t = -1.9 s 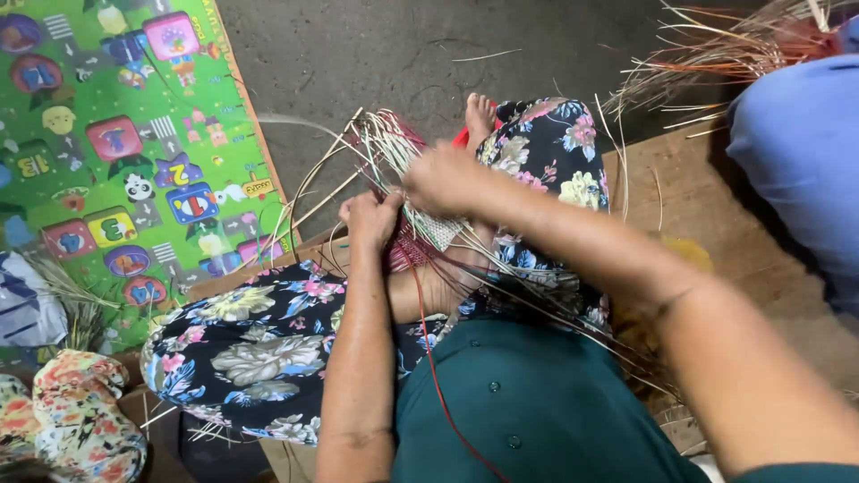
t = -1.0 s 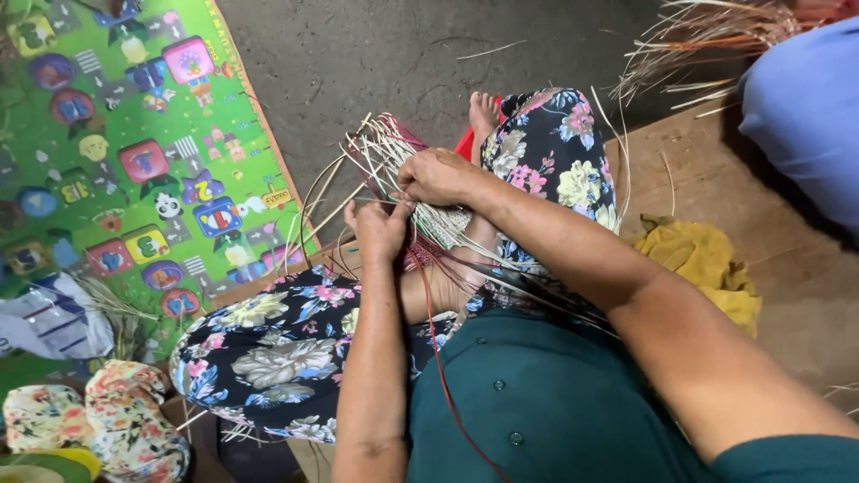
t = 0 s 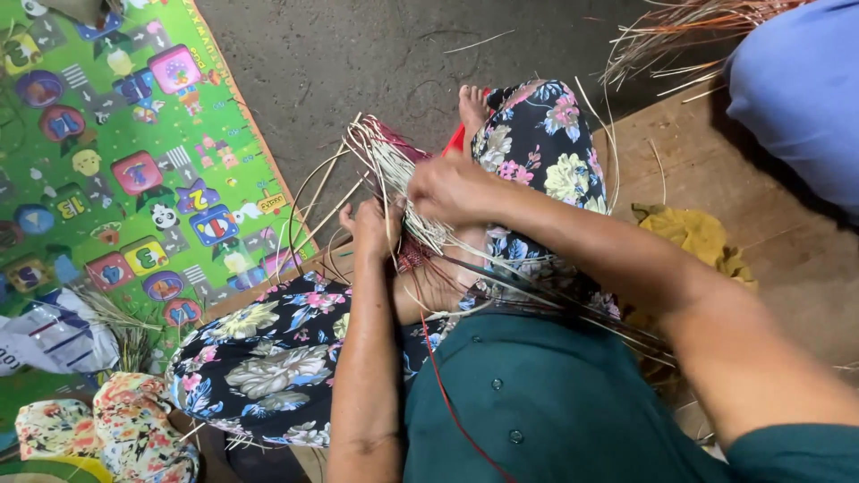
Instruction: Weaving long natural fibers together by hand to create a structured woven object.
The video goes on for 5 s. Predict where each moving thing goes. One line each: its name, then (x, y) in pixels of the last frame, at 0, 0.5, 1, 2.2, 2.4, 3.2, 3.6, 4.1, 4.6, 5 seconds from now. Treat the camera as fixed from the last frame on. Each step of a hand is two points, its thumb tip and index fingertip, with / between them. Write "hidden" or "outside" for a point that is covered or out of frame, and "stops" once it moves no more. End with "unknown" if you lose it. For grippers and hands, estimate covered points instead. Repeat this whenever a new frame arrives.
left hand: (397, 202)/(395, 216) (401, 202)/(397, 215) (402, 205)/(390, 220) (410, 205)/(403, 203) (409, 205)/(401, 202) (407, 206)/(397, 203) (400, 204)/(394, 202) (398, 207)/(386, 210) (396, 204)/(388, 199) (400, 203)/(388, 201)
right hand: (420, 209)/(422, 211) (419, 200)/(418, 191) (408, 201)/(408, 200) (400, 191)/(397, 189) (400, 192)/(401, 189) (382, 191)/(384, 192) (408, 178)/(405, 180) (418, 184)/(407, 186) (405, 194)/(402, 183) (402, 187)/(402, 184)

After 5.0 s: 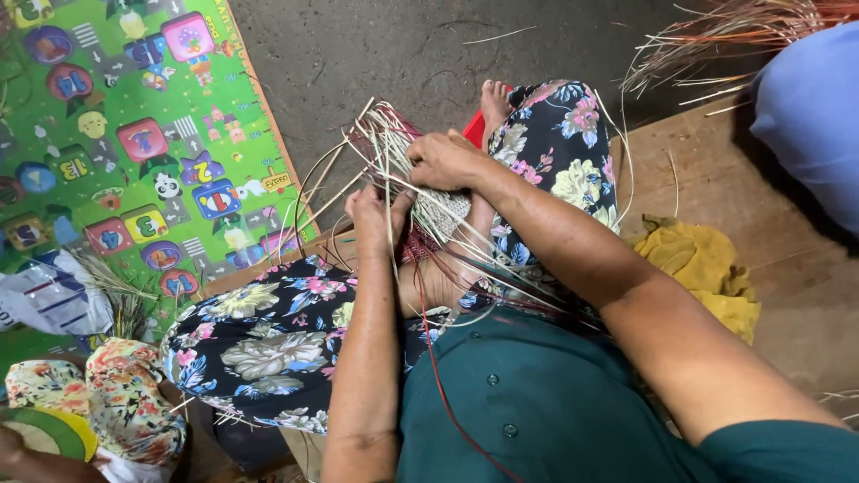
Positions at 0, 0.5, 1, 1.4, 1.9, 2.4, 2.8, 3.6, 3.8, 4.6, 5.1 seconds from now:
left hand: (413, 196)/(401, 193) (408, 196)/(400, 195) (404, 190)/(400, 198) (412, 193)/(395, 214) (408, 193)/(395, 205) (409, 190)/(392, 211) (409, 195)/(393, 215) (412, 189)/(389, 213) (410, 185)/(396, 208) (414, 188)/(400, 196) (407, 187)/(396, 204)
right hand: (417, 180)/(416, 177) (425, 191)/(420, 180) (420, 194)/(419, 182) (417, 183)/(418, 181) (417, 179)/(423, 179) (424, 198)/(422, 193) (428, 176)/(421, 178) (423, 180)/(421, 175) (435, 191)/(427, 191) (415, 178)/(415, 174) (435, 194)/(427, 193)

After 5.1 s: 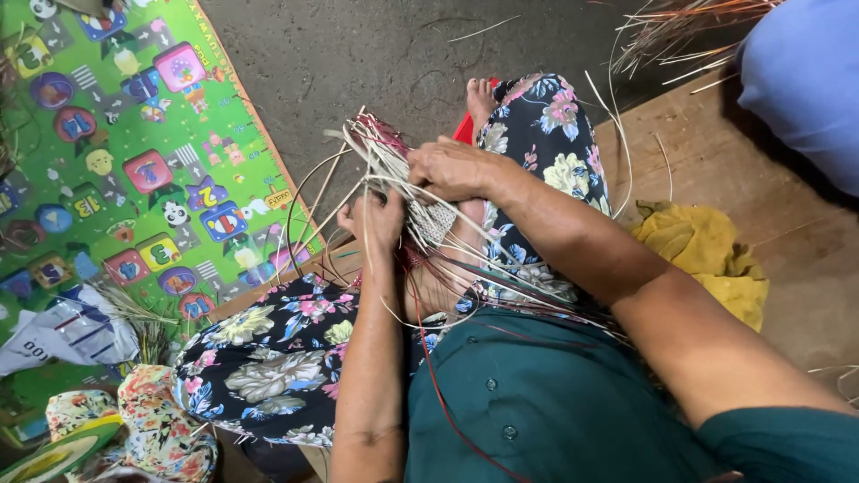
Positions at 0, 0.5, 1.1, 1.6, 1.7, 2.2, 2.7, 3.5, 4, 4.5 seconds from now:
left hand: (397, 191)/(389, 209) (395, 195)/(387, 214) (399, 189)/(392, 212) (409, 187)/(397, 209) (411, 189)/(401, 201) (401, 190)/(395, 189) (402, 185)/(395, 217) (402, 189)/(402, 188) (404, 184)/(398, 185) (400, 186)/(396, 183)
right hand: (423, 198)/(415, 197) (415, 182)/(407, 182) (415, 191)/(409, 178) (408, 173)/(405, 176) (400, 168)/(396, 170) (403, 178)/(403, 176) (430, 199)/(430, 200) (407, 164)/(407, 159) (407, 168)/(409, 170) (411, 172)/(405, 175)

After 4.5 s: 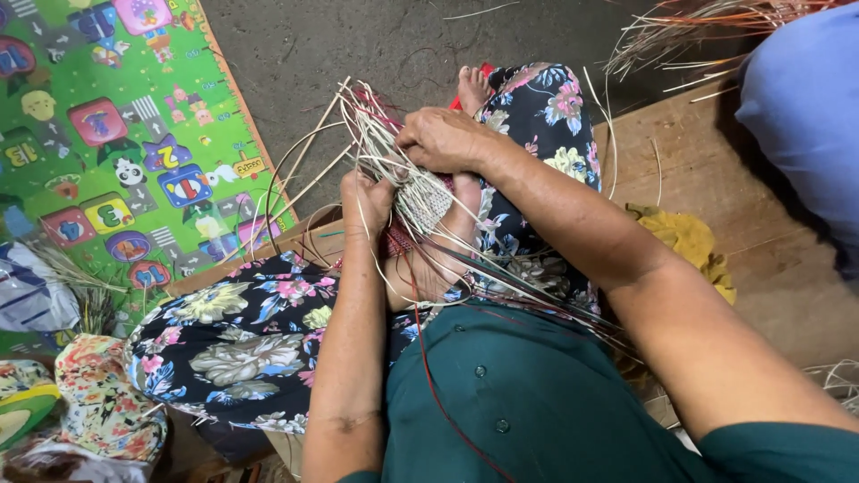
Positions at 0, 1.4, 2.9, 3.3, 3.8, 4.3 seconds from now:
right hand: (416, 154)/(408, 157) (407, 156)/(408, 155) (414, 161)/(412, 156) (410, 135)/(409, 136) (419, 158)/(413, 154) (408, 154)/(412, 156)

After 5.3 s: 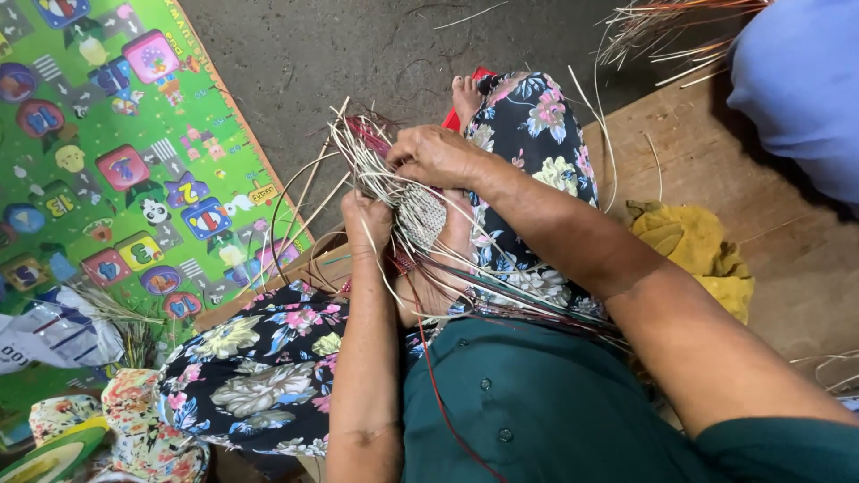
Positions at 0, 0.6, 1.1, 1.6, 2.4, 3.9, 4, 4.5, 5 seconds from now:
left hand: (392, 192)/(387, 185) (395, 187)/(396, 185) (403, 188)/(404, 184) (391, 194)/(393, 198) (396, 181)/(392, 175) (402, 172)/(396, 175) (401, 173)/(395, 176) stops
right hand: (403, 178)/(400, 174) (418, 183)/(406, 172) (382, 157)/(387, 157) (394, 153)/(393, 150) (418, 162)/(404, 168) (409, 167)/(407, 163) (408, 169)/(405, 164) (418, 174)/(416, 173) (406, 167)/(413, 163)

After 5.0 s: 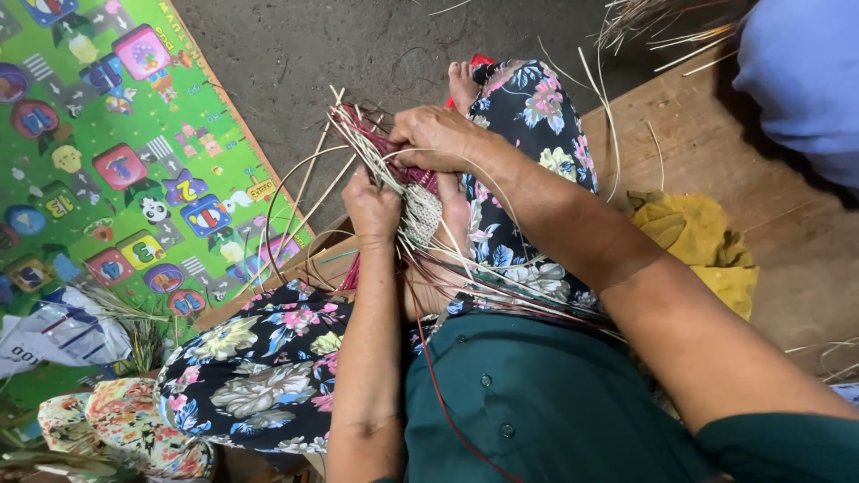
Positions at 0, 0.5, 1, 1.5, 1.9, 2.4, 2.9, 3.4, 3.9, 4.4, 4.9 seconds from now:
cream and maroon woven fiber piece: (413, 201) (410, 202) (414, 201) (412, 202) (413, 203) (410, 205) (412, 205) (410, 205) (403, 203) (398, 212) (391, 226)
left hand: (391, 172)/(387, 172) (396, 173)/(396, 173) (395, 167)/(392, 169) (399, 165)/(395, 167) (397, 176)/(397, 170) (397, 171)/(397, 167) (401, 173)/(397, 167) (394, 163)/(394, 165) (376, 160)/(374, 163) (348, 144)/(329, 145) (319, 145)/(298, 125)
right hand: (400, 163)/(407, 158) (414, 165)/(406, 161) (400, 161)/(400, 160) (404, 165)/(398, 162) (394, 149)/(390, 151) (405, 158)/(403, 157) (399, 161)/(398, 160) (406, 171)/(401, 170) (362, 173)/(358, 146) (402, 211)/(376, 170) (444, 248)/(437, 244)

